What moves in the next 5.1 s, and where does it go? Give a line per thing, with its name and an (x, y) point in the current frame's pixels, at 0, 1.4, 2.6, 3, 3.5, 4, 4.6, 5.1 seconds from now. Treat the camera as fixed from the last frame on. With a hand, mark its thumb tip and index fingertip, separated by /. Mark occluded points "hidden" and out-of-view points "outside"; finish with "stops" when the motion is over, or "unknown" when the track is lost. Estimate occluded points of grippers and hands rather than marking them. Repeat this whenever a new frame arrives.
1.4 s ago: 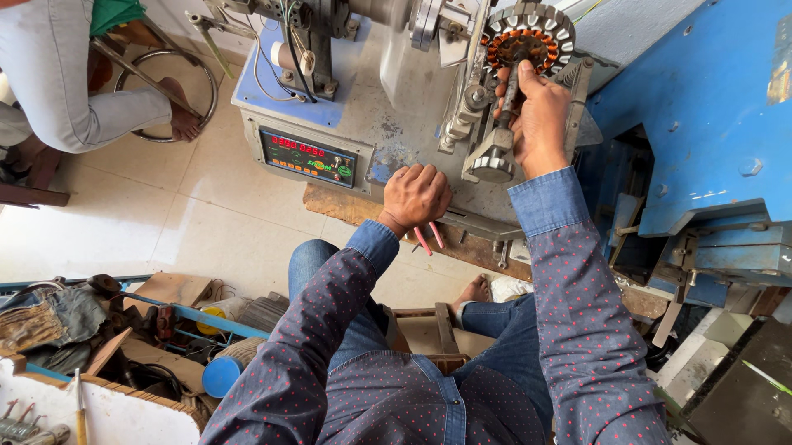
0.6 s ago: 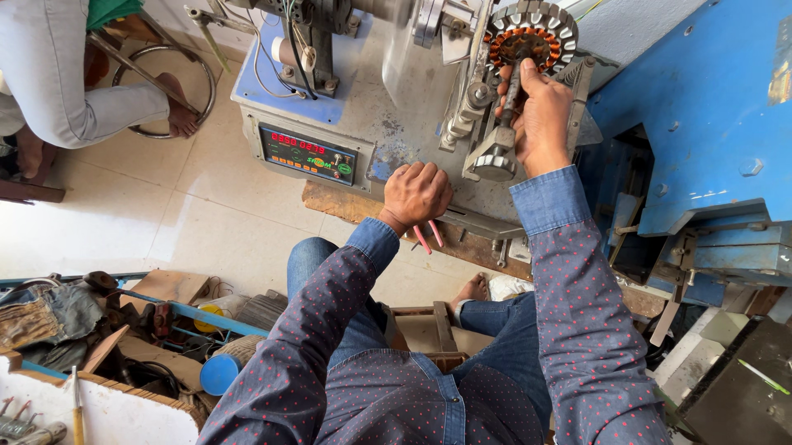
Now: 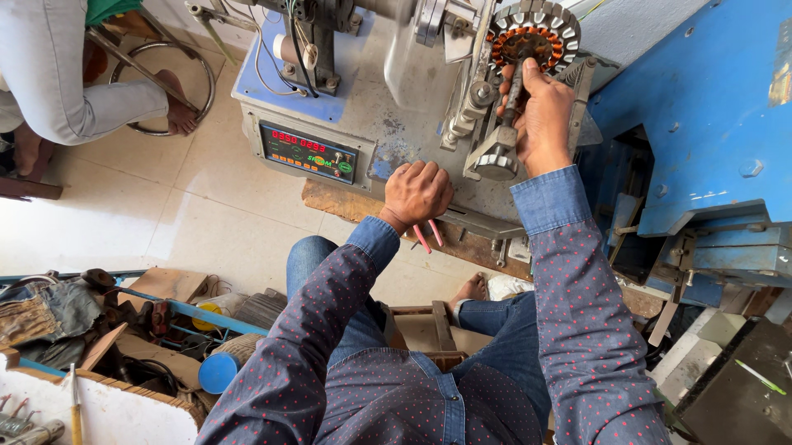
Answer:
bent metal winding arm: (406, 30) (406, 30) (406, 30) (406, 30) (406, 30) (402, 10) (398, 27) (395, 117)
left hand: (448, 180)/(437, 186) (451, 177)/(438, 182) (453, 177)/(440, 183) (456, 174)/(444, 179) (428, 139)/(415, 120) (413, 105)/(411, 83) outside outside
right hand: (530, 59)/(508, 71) (536, 54)/(513, 67) (538, 54)/(514, 68) (543, 52)/(519, 65) (528, 56)/(508, 67) (531, 63)/(503, 76) (564, 90)/(571, 90) outside

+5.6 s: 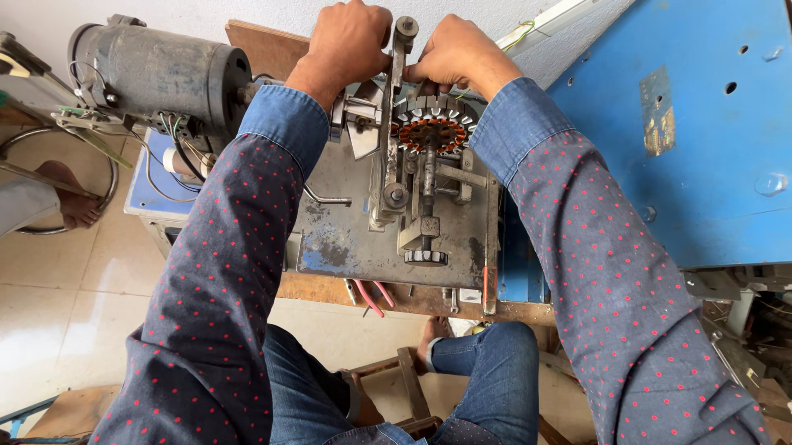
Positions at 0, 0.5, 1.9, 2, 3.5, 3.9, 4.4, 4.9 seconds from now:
flat metal lever with orange tip: (491, 225) (491, 225) (491, 225) (485, 213) (489, 199) (489, 200) (490, 203) (489, 210)
bent metal winding arm: (322, 199) (320, 198) (317, 84) stops
left hand: (387, 56)/(377, 38) (386, 58)/(374, 29) (443, 69)/(391, 69) (436, 67)/(387, 66) (431, 64)/(393, 71) (420, 58)/(389, 66) (417, 59)/(387, 59) (412, 57)/(379, 59)
right hand: (407, 76)/(429, 80) (417, 84)/(432, 67) (484, 192)/(490, 199) (454, 247)/(470, 250) (477, 253)/(466, 241) (478, 254)/(468, 242) (470, 253)/(466, 242) (461, 257)/(464, 256)

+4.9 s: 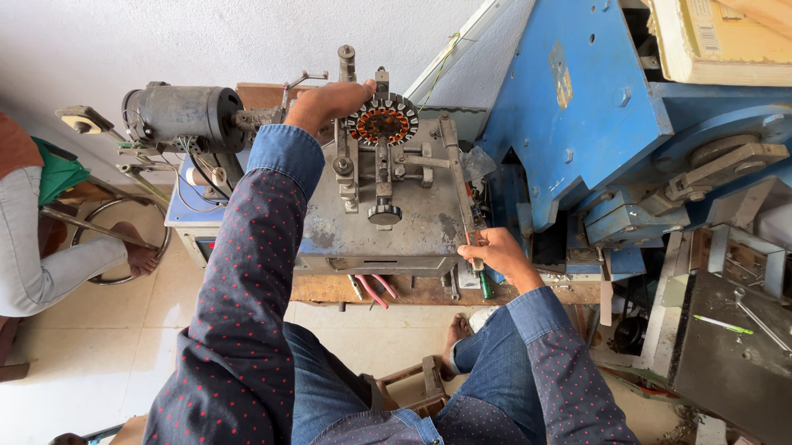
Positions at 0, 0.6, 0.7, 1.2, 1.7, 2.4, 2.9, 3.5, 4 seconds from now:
right hand: (460, 250)/(465, 250) (447, 240)/(475, 221) (436, 223)/(472, 175) (380, 160)/(401, 95) (381, 153)/(403, 99) (378, 154)/(400, 98) (423, 156)/(423, 142) (398, 158)/(393, 151) (381, 164)/(379, 163)

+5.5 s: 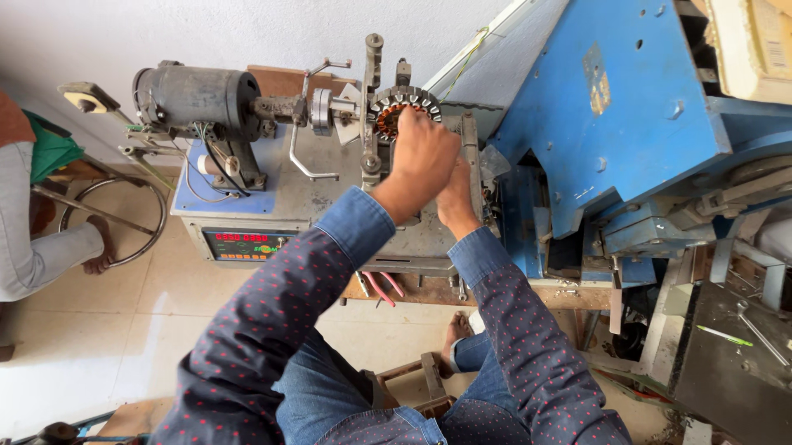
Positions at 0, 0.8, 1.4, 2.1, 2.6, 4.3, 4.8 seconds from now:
round stator with copper windings: (403, 114) (409, 117) (423, 109) (410, 117) stops
bent metal winding arm: (301, 111) (301, 111) (301, 111) (302, 132) (311, 124) hidden hidden
left hand: (440, 153)/(434, 155) (467, 281)/(470, 263) (432, 284)/(429, 271) (332, 70)/(326, 54) (359, 85)/(370, 73) unknown
right hand: (424, 156)/(426, 150) (398, 153)/(395, 154) (416, 165)/(403, 157) (463, 209)/(455, 194) (422, 73)/(416, 63) (393, 97)/(398, 82) (455, 76)/(455, 82)

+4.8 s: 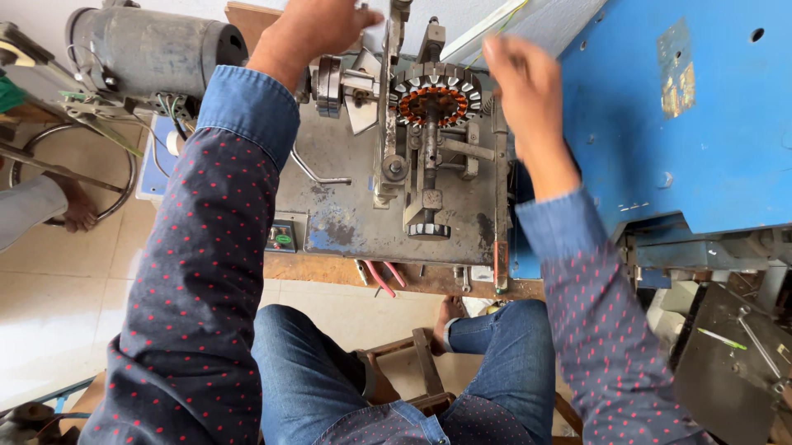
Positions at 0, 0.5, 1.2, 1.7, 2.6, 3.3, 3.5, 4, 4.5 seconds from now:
right hand: (490, 47)/(485, 52) (483, 175)/(471, 164) (441, 186)/(434, 194) (437, 187)/(433, 195) (487, 131)/(463, 134) (488, 63)/(437, 89) (477, 65)/(438, 86) stops

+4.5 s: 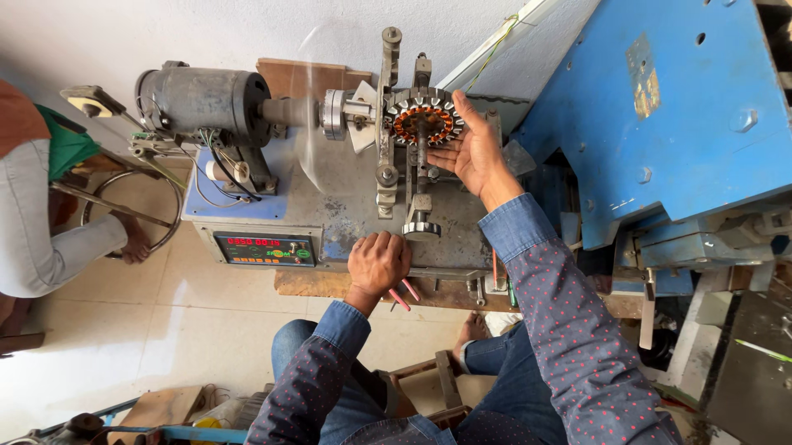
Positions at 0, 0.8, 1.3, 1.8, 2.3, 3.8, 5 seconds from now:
round stator with copper windings: (424, 120) (425, 120) (425, 119) (431, 118) (430, 116) (440, 106) (425, 119)
left hand: (403, 240)/(395, 251) (404, 240)/(396, 250) (405, 241)/(398, 248) (413, 238)/(404, 245) (419, 235)/(409, 238) (425, 231)/(415, 234) (405, 238)/(397, 248)
right hand: (464, 96)/(434, 115) (465, 97)/(436, 113) (466, 95)/(436, 113) (476, 88)/(440, 112) (483, 83)/(441, 104) (495, 77)/(463, 97) (466, 94)/(437, 114)

